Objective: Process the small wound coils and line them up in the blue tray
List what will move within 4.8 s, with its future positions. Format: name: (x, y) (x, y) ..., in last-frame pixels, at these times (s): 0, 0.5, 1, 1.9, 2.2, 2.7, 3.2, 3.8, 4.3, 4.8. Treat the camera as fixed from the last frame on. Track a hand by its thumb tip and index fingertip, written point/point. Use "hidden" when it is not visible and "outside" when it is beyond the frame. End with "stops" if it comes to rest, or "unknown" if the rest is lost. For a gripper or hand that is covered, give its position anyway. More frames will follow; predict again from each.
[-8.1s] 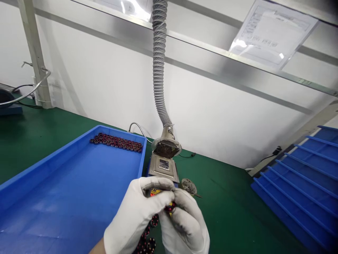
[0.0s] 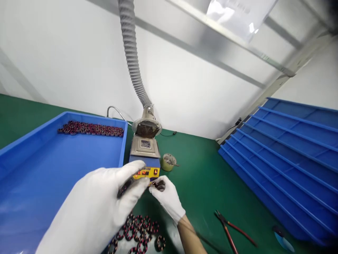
small black coil with copper windings: (158, 186) (149, 171) (152, 174) (149, 174) (148, 167) (143, 167) (146, 168) (141, 167) (142, 171) (151, 162)
left hand: (143, 179)/(145, 165) (146, 174)/(150, 161) (142, 173)/(152, 165) (143, 175)/(147, 167) (136, 171)/(144, 162) (136, 163)/(142, 162) (148, 173)/(151, 162) (128, 160)/(126, 154) (125, 161)/(125, 163) (128, 157)/(129, 152)
right hand: (152, 187)/(152, 183) (143, 182)/(152, 165) (173, 159)/(168, 166) (160, 166)/(159, 159) (145, 170)/(144, 157) (148, 169)/(147, 158) (152, 166)/(147, 157) (146, 167)/(144, 159) (148, 172)/(144, 160) (145, 169)/(156, 163)

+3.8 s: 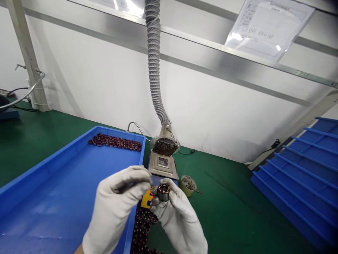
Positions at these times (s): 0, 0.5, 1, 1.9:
small black coil with copper windings: (164, 192) (166, 198) (174, 188) (164, 196)
left hand: (152, 183)/(152, 177) (150, 185)/(151, 187) (153, 181)/(154, 175) (156, 180)/(153, 168)
right hand: (170, 194)/(166, 183) (172, 201)/(167, 185) (167, 195)/(180, 190) (158, 203)/(168, 207)

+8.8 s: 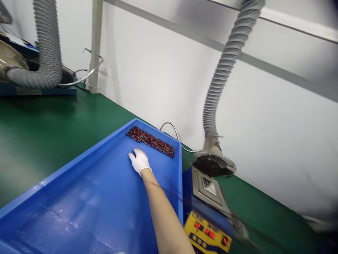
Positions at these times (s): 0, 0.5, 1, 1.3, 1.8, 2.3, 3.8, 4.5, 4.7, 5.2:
right hand: (130, 153)/(131, 151) outside outside outside unknown

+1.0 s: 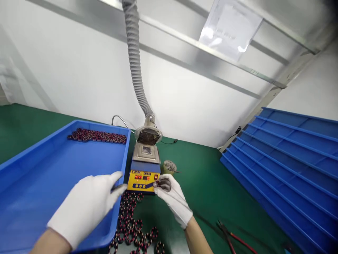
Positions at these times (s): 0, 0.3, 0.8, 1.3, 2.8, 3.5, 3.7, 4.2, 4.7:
small black coil with red windings: (161, 184) (163, 172) (154, 176) (150, 166) (144, 170) (150, 166) (143, 168) (143, 172) (140, 173)
right hand: (156, 190)/(157, 184) (152, 179)/(157, 169) (157, 170)/(158, 173) (153, 165)/(149, 159) (149, 170)/(146, 162) (146, 172)/(153, 164) (142, 175)/(145, 170) (143, 175)/(146, 173) (138, 177)/(143, 174)

